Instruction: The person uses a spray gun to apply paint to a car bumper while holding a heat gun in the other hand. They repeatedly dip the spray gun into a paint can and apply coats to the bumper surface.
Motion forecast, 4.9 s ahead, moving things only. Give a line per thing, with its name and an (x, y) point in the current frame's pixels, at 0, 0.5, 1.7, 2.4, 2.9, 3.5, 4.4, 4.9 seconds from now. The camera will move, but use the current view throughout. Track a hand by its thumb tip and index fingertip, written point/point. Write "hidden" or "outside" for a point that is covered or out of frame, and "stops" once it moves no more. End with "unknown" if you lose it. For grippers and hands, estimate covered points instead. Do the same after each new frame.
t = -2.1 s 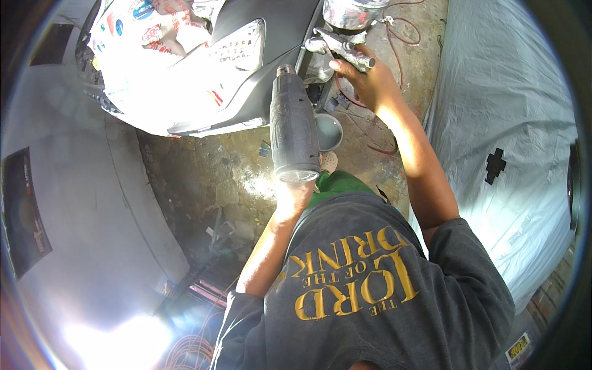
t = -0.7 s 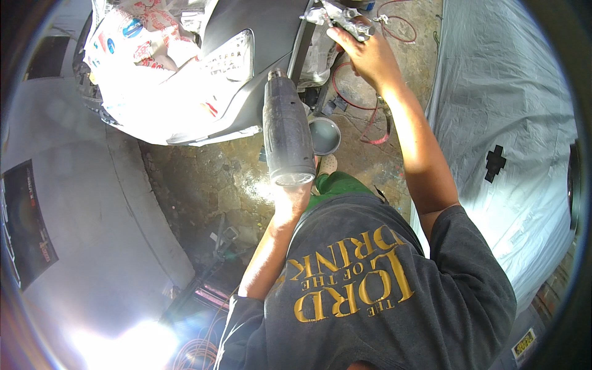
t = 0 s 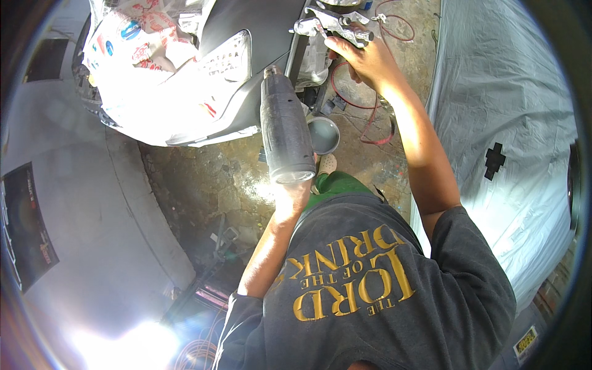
gray heat gun: (286, 128) (292, 126) (303, 132) (308, 135) (308, 167) (300, 193) (302, 182) (295, 189)
metal paint spray gun with cup: (338, 21) (364, 17) (354, 35) (356, 86) (350, 142) (334, 181) (341, 127) (327, 124)
left hand: (315, 159)/(297, 147) (318, 157)/(298, 141) (325, 159)/(306, 141) (329, 167)/(320, 148) (331, 201)/(321, 181) (319, 223)/(317, 201) (319, 212)/(301, 192) (312, 211)/(302, 200)
right hand: (327, 41)/(330, 33) (349, 33)/(354, 35) (344, 56)/(353, 46) (336, 109)/(339, 102) (332, 161)/(328, 156) (319, 197)/(311, 194) (328, 154)/(337, 140) (317, 149)/(327, 136)

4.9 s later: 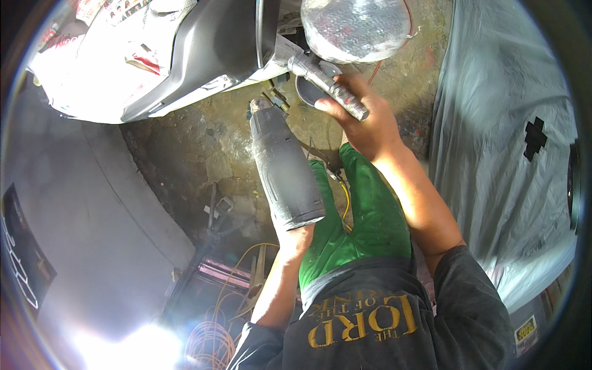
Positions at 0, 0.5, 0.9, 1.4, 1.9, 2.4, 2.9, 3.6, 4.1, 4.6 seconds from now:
gray heat gun: (286, 167) (288, 161) (281, 165) (268, 179) (246, 191) (229, 197) (227, 193) (211, 206) (202, 202) (181, 211)
metal paint spray gun with cup: (335, 61) (360, 39) (366, 59) (318, 110) (288, 131) (289, 147) (298, 152) (238, 145) (309, 133) (190, 125)
left hand: (313, 201)/(297, 184) (316, 199)/(295, 180) (312, 202)/(287, 182) (297, 213)/(274, 197) (265, 226)/(256, 216) (249, 230)/(245, 223) (247, 231)/(245, 222) (235, 239)/(235, 237) (229, 236)/(231, 229) (208, 236)/(208, 230)
right hand: (318, 105)/(334, 82) (339, 86)/(358, 64) (340, 99)/(351, 74) (320, 139)/(326, 121) (310, 150)/(303, 135) (304, 167)/(298, 150) (294, 179)/(296, 161) (232, 187)/(246, 165) (276, 182)/(299, 162) (193, 170)/(210, 150)

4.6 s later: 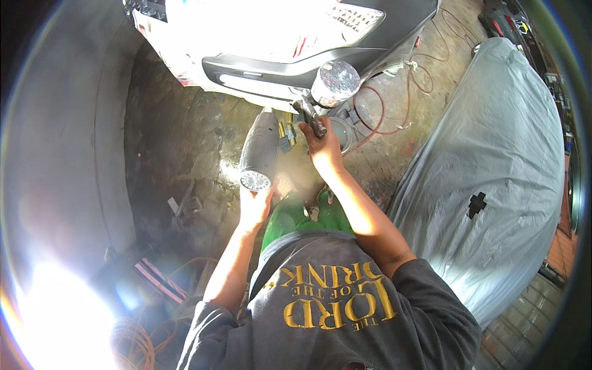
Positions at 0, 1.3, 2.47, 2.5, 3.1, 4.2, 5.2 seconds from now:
gray heat gun: (260, 151) (247, 149) (284, 137) (284, 137) (320, 134) (311, 156) (331, 154)
metal paint spray gun with cup: (320, 101) (318, 87) (362, 75) (354, 75) (421, 75) (414, 116) (372, 135)
left hand: (275, 180)/(273, 178) (263, 176)/(261, 175) (295, 171)/(290, 169) (296, 172)/(291, 168) (326, 175)/(319, 157) (314, 195)/(315, 193) (345, 191)/(341, 181)
right hand: (301, 126)/(313, 124) (294, 111)/(305, 113) (337, 97)/(347, 100) (334, 96)/(344, 98) (401, 84)/(396, 99) (390, 132)/(397, 130) (354, 173)/(361, 149)

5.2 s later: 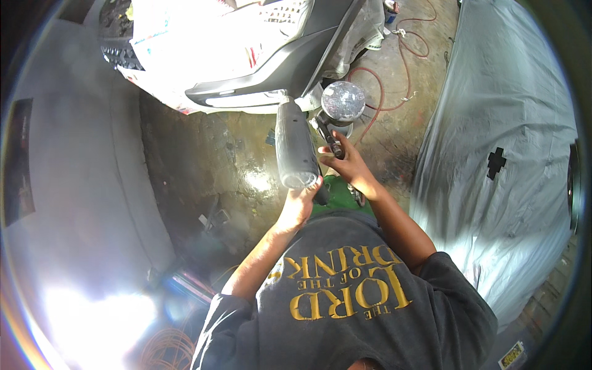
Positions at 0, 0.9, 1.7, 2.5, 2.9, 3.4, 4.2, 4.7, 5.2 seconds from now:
gray heat gun: (295, 146) (327, 153) (324, 175) (327, 175) (327, 176) (328, 180) (325, 178) (324, 177) (320, 174)
metal paint spray gun with cup: (335, 117) (344, 115) (348, 139) (356, 143) (356, 143) (360, 148) (355, 144) (355, 144) (349, 140)
left hand: (315, 178)/(314, 169) (351, 202)/(344, 176) (206, 117)/(196, 101) (202, 107)/(197, 90) (201, 101)/(198, 90) (202, 100)/(199, 91) (201, 101)/(199, 94) (205, 104)/(198, 93) (203, 102)/(196, 90)
right hand: (322, 159)/(332, 133) (334, 162)/(334, 145) (320, 183)/(329, 167) (322, 183)/(334, 170) (321, 183)/(338, 170) (325, 183)/(343, 169) (321, 181)/(336, 165) (320, 180)/(334, 166) (314, 178)/(330, 160)

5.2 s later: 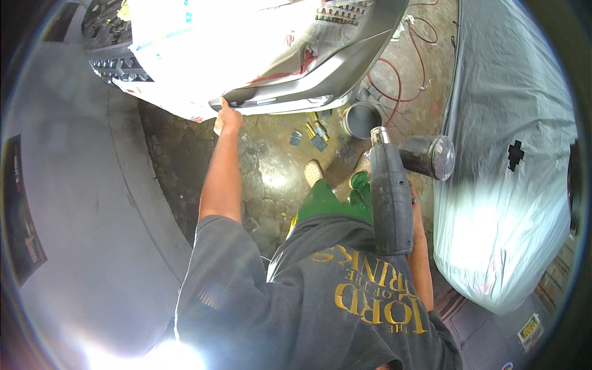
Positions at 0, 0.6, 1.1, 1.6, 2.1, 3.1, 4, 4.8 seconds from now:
gray heat gun: (391, 193) (391, 195) (391, 195) (392, 195) (391, 196) (395, 202) (391, 180) (300, 205)
metal paint spray gun with cup: (418, 158) (419, 162) (420, 162) (421, 163) (421, 163) (426, 172) (424, 152) (406, 134)
left hand: (233, 112)/(221, 99) (220, 111)/(221, 99) (220, 112)/(222, 98) (220, 111)/(220, 98) (220, 109)/(221, 99) (225, 97)/(232, 109) (374, 245)/(378, 204) (342, 229)/(323, 216)
right hand: (389, 199)/(397, 176) (391, 200)/(400, 180) (391, 199)/(401, 180) (392, 201)/(399, 181) (392, 202)/(400, 181) (392, 206)/(401, 186) (392, 191)/(402, 168) (392, 166)/(389, 165)

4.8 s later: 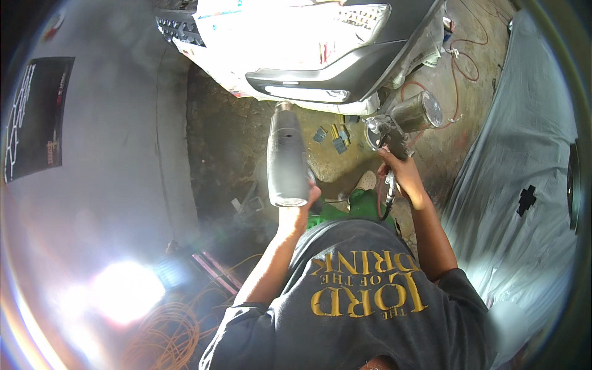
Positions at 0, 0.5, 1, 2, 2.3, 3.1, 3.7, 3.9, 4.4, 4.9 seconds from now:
gray heat gun: (287, 157) (243, 137) (240, 134) (245, 134) (247, 134) (246, 134) (259, 136) (247, 141) (262, 146) (247, 141)
metal paint spray gun with cup: (401, 125) (297, 92) (259, 69) (261, 70) (269, 75) (279, 80) (323, 106) (301, 105) (328, 122) (314, 118)
left hand: (319, 191)/(306, 175) (258, 163)/(257, 154) (248, 158)/(247, 155) (252, 158)/(252, 153) (255, 158)/(253, 153) (253, 159)/(254, 155) (264, 163)/(262, 160) (254, 166)/(252, 164) (266, 171)/(265, 168) (255, 165)/(253, 159)
right hand: (381, 150)/(382, 152) (278, 114)/(292, 115) (244, 87)/(258, 93) (246, 86)/(257, 92) (252, 92)/(266, 99) (259, 95)/(271, 103) (297, 118)/(309, 126) (275, 119)/(292, 120) (303, 134)/(310, 138) (288, 131)/(302, 133)

